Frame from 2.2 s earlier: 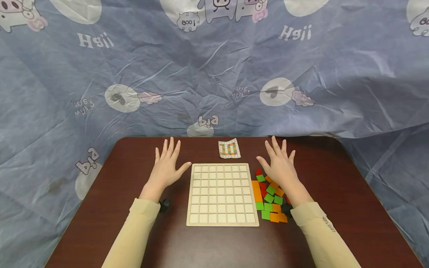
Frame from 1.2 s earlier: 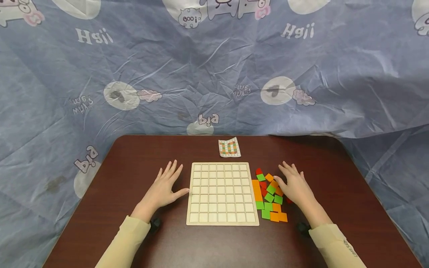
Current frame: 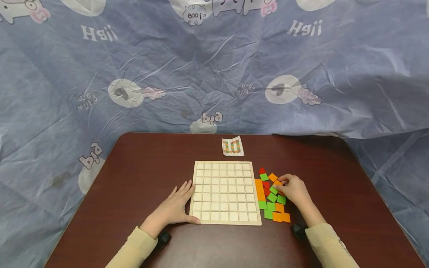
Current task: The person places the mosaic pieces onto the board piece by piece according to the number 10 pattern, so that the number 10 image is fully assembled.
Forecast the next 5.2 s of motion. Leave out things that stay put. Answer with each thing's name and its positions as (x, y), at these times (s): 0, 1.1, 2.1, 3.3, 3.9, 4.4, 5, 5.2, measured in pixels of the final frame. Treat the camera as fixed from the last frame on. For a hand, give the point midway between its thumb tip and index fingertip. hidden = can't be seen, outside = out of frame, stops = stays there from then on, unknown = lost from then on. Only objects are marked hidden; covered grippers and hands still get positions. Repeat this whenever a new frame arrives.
orange square tile: (278, 183) (262, 170) (204, 171) (200, 173) stops
right hand: (282, 185) (266, 172) (210, 169) (206, 172) (234, 163) (272, 167) (279, 175) (278, 177)

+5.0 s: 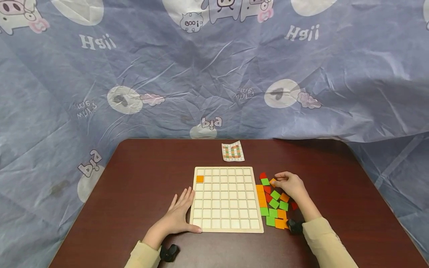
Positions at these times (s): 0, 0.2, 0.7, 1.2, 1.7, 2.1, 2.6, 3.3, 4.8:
orange square tile: (273, 182) (273, 181) (276, 182) (271, 176) (246, 170) (221, 172) (209, 176) stops
right hand: (279, 180) (278, 182) (280, 184) (274, 177) (250, 169) (228, 172) (214, 174) (213, 177) (256, 173)

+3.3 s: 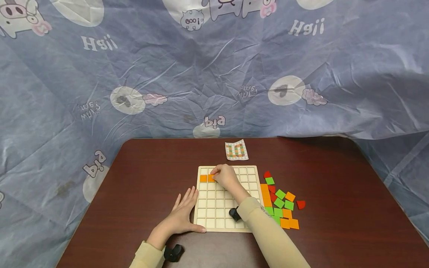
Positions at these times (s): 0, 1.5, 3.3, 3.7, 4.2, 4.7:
green square tile: (269, 180) hidden (270, 175) (253, 173) (229, 178) (213, 181)
right hand: (217, 176) (260, 172) (274, 177) (258, 173) (234, 177) (218, 180)

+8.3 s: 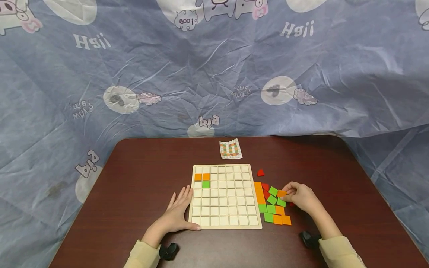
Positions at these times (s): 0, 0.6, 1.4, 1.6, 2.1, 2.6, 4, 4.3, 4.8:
orange square tile: (282, 194) (269, 182) (218, 186) (211, 189) (205, 192) stops
right hand: (287, 196) (273, 183) (223, 186) (216, 188) (211, 191) (211, 192) (262, 186) (261, 188) (264, 189)

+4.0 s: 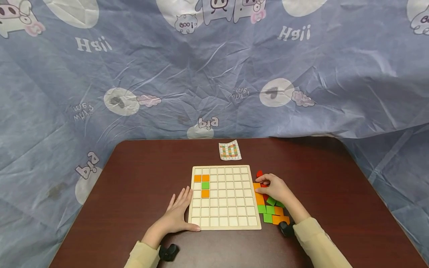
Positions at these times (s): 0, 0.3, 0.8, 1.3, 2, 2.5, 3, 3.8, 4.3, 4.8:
orange square tile: (257, 186) (257, 187) (260, 186) (254, 181) (223, 193) (208, 200) stops
right hand: (261, 187) (260, 188) (263, 189) (256, 183) (227, 193) (214, 198) (210, 200) (212, 199) (243, 189) (272, 186)

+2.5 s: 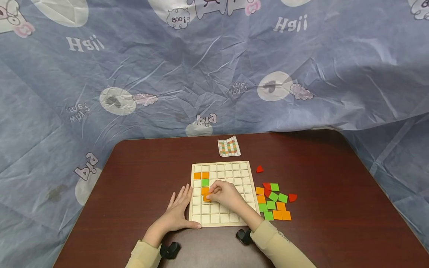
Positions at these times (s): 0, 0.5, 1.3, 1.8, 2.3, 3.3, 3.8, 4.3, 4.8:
green square tile: (274, 187) (274, 187) (274, 187) (274, 187) (274, 187) (275, 186) (276, 187) (278, 184) (261, 184)
right hand: (213, 196) (210, 198) (212, 197) (242, 185) (272, 181) (278, 187) (279, 188) (281, 186) (264, 183)

